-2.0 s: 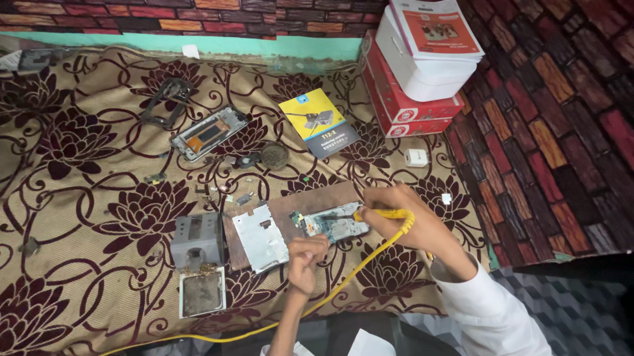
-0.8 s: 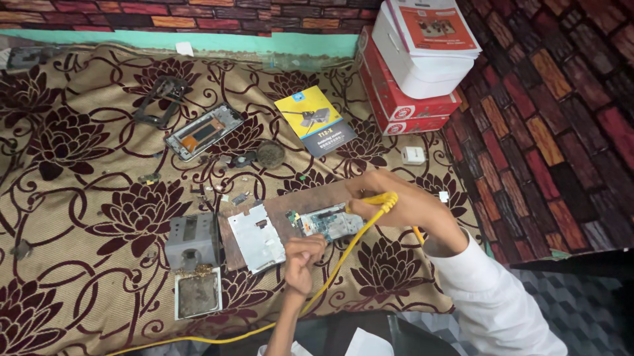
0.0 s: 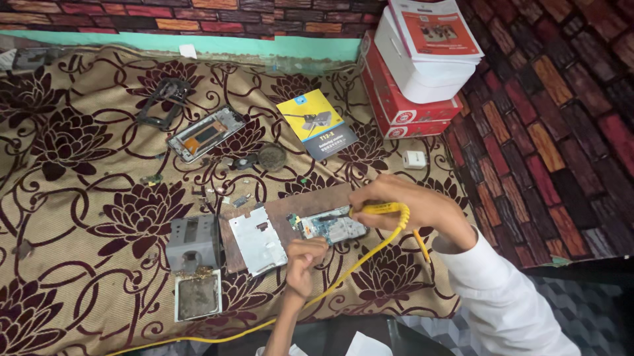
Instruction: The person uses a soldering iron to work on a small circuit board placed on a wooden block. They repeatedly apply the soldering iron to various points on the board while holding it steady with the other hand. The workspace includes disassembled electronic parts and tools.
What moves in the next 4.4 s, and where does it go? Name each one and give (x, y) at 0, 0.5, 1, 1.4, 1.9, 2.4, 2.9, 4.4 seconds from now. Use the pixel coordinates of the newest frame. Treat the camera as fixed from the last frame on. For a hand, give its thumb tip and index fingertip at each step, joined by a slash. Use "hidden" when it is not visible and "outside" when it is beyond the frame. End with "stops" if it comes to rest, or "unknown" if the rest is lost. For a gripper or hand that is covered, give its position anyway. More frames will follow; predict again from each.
yellow soldering iron: (367, 210) (363, 203) (368, 215) (385, 211) (378, 188) (308, 164) (306, 167) (388, 230)
left hand: (309, 260)/(306, 261) (311, 263)/(307, 263) (313, 257)/(316, 257) (312, 258)/(309, 259) (312, 259)/(310, 260) (312, 254)/(318, 249) (309, 255)/(319, 254) (308, 266)/(305, 267)
right hand: (358, 222)/(355, 204) (352, 200)/(359, 200) (360, 223)/(363, 218) (379, 212)/(392, 216) (371, 189)/(380, 191) (300, 166)/(308, 162) (301, 171)/(303, 160) (388, 228)/(396, 235)

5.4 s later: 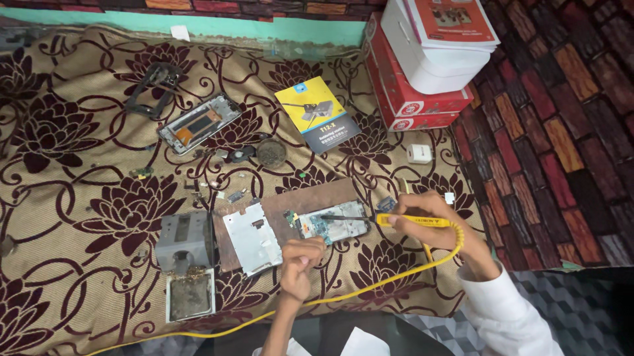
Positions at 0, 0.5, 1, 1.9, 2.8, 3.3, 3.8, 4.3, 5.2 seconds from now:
yellow soldering iron: (392, 220) (391, 241) (373, 271) (382, 267) (381, 253) (374, 267) (374, 257) (374, 264) (377, 267)
right hand: (393, 221)/(402, 224) (391, 239)/(399, 251) (373, 276)/(376, 276) (385, 268)/(385, 272) (383, 251)/(386, 261) (372, 270)/(377, 271) (374, 256)/(377, 266) (372, 278)/(378, 264) (379, 280)/(382, 263)

